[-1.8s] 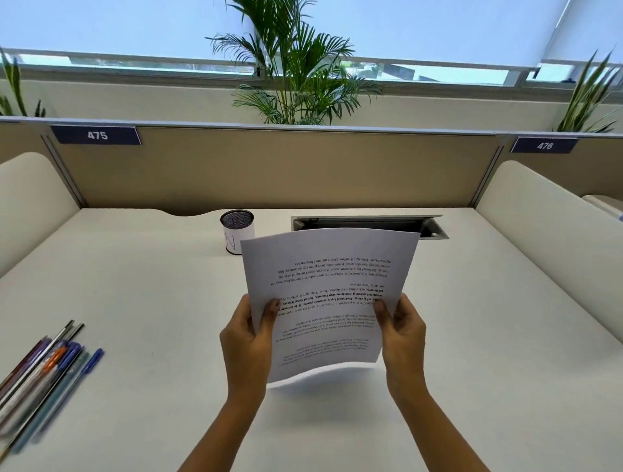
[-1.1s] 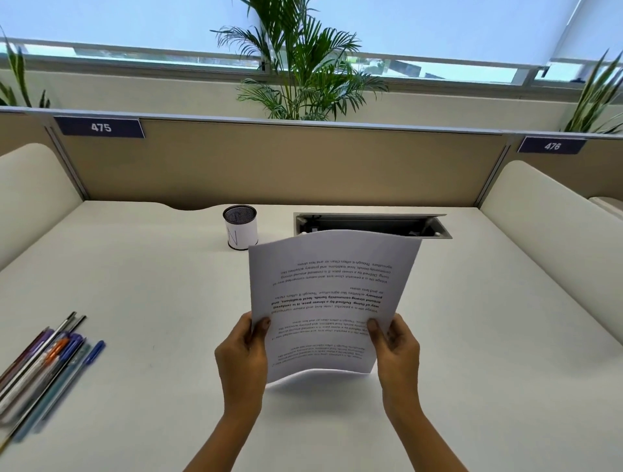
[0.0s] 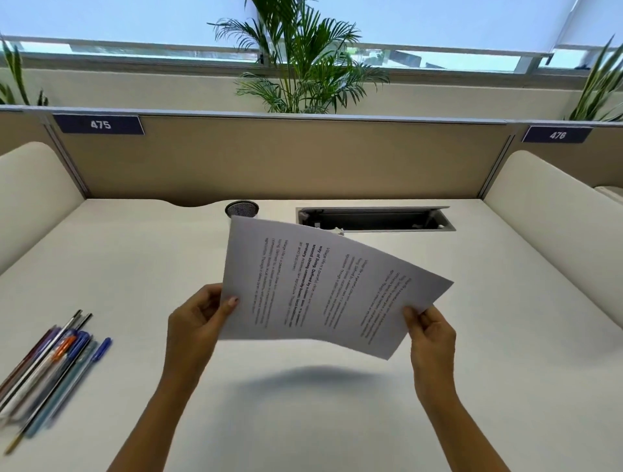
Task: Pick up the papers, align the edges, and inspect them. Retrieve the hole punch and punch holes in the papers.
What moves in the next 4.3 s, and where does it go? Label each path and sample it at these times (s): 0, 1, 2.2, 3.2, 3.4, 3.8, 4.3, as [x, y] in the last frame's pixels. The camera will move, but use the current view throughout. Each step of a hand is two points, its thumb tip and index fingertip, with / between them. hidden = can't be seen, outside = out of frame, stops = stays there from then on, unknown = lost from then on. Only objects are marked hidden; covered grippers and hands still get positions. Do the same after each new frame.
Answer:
stack of printed white papers: [321, 287] [316, 284] [392, 280] [397, 292] [385, 306] [376, 328] [361, 335]
grey metal hole punch: [329, 231] [329, 231] [329, 231] [316, 264] [308, 291] [300, 316] [299, 317]
left hand: [235, 300]/[238, 292] [249, 312]/[253, 305] [323, 242]/[322, 245] [306, 258]/[303, 263] [296, 288]/[295, 293] [288, 312]/[290, 318] [287, 314]/[290, 322]
right hand: [406, 308]/[403, 298] [395, 310]/[417, 299] [425, 286]/[420, 276] [431, 295]/[425, 288] [421, 306]/[416, 300] [413, 325]/[406, 318] [397, 328]/[390, 320]

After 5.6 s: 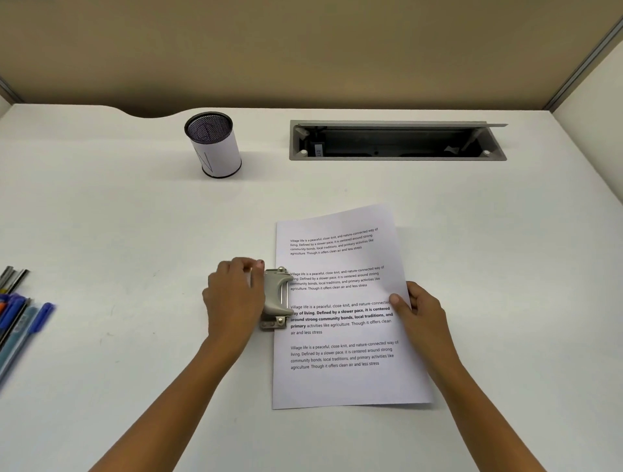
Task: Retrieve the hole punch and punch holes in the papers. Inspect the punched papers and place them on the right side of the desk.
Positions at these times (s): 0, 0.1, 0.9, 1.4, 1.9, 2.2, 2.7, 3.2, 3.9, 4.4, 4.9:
stack of printed white papers: [343, 308] [343, 307] [342, 308] [342, 308] [341, 307] [342, 307] [342, 308] [342, 307] [342, 307] [347, 308] [402, 292]
left hand: [255, 262]/[254, 267] [262, 257]/[260, 254] [306, 253]/[279, 226] [309, 266]/[275, 227] [290, 265]/[274, 227] [289, 265]/[275, 226] [289, 263]/[270, 228] [288, 263]/[268, 227] [290, 264]/[268, 228] [299, 257]/[261, 227] [272, 236]/[288, 229]
right hand: [394, 296]/[387, 288] [394, 295]/[387, 288] [395, 295]/[388, 290] [394, 294]/[389, 291] [393, 294]/[388, 289] [392, 294]/[389, 291] [392, 293]/[388, 292] [392, 293]/[388, 292] [392, 293]/[387, 291] [395, 293]/[388, 287] [465, 291]/[456, 281]

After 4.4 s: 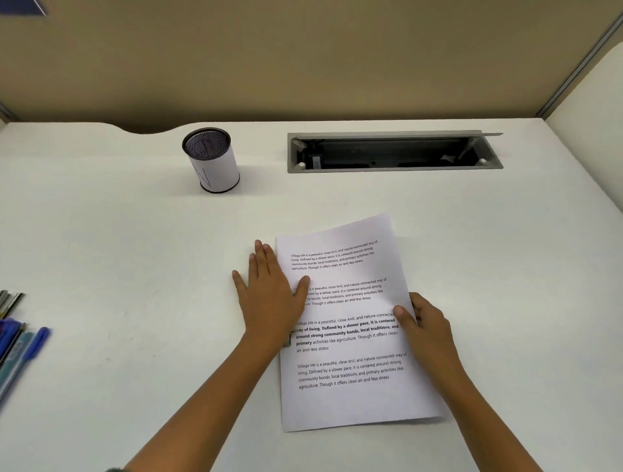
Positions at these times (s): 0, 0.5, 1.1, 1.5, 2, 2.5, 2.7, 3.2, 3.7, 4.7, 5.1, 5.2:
stack of printed white papers: [350, 323] [406, 307] [457, 244] [441, 282] [448, 288] [463, 289] [453, 309] [447, 323] [449, 327] [443, 294] [443, 281] [449, 269]
left hand: [301, 272]/[261, 243] [274, 254]/[289, 246] [373, 246]/[373, 235] [365, 279]/[361, 270] [368, 305]/[357, 287] [332, 301]/[324, 281] [331, 311]/[331, 300] [337, 323]/[340, 309] [341, 328]/[344, 311] [375, 305]/[373, 292] [373, 298]/[374, 295] [378, 286]/[379, 287]
right hand: [399, 306]/[392, 300] [471, 304]/[461, 294] [531, 274]/[524, 275] [514, 296]/[511, 287] [527, 300]/[518, 303] [610, 281]/[563, 261] [504, 294]/[515, 271] [470, 303]/[479, 285] [466, 304]/[468, 295] [521, 310]/[517, 287] [500, 313]/[502, 299] [505, 299]/[506, 290]

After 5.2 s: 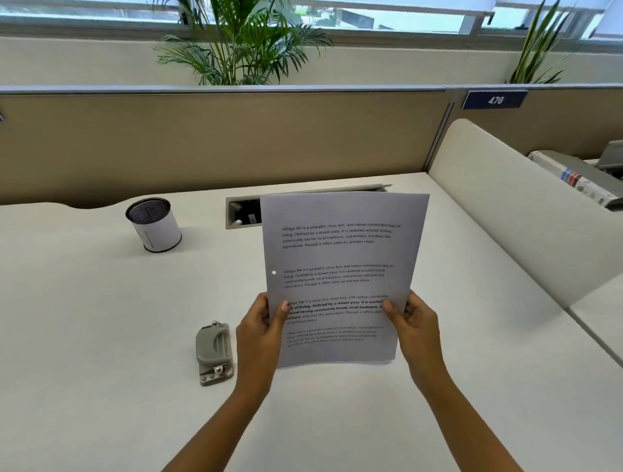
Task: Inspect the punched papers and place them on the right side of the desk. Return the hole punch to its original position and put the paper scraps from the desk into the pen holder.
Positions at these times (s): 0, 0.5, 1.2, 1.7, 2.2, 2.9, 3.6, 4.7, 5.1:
stack of printed white papers: [341, 282] [399, 242] [412, 255] [400, 249] stops
grey metal hole punch: [214, 353] [214, 353] [214, 353] [214, 353] [214, 353] [211, 352] [160, 372] stops
left hand: [285, 302]/[289, 304] [319, 313]/[304, 290] [316, 314]/[303, 290] [311, 306]/[299, 283] [202, 325]/[200, 311] [190, 345]/[201, 345] [138, 362]/[148, 361] [117, 373]/[106, 352] [117, 372]/[105, 351]
right hand: [385, 299]/[383, 292] [436, 245]/[431, 243] [443, 244]/[447, 248] [414, 248]/[419, 241] [301, 334]/[312, 304] [297, 341]/[311, 309] [297, 341]/[311, 309] [235, 327]/[226, 328] [232, 315]/[233, 318]

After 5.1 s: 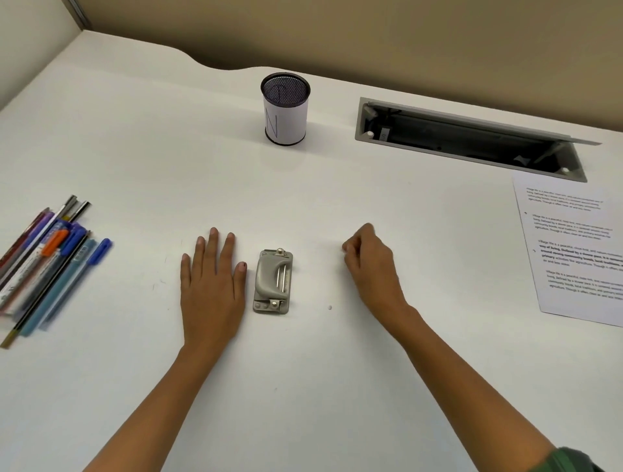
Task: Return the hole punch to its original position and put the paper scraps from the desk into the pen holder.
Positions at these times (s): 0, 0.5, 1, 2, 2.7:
right hand: [356, 249]/[357, 253] [337, 301]/[335, 298] [338, 303]/[337, 309] [309, 96]/[297, 96] [295, 65]/[281, 66]

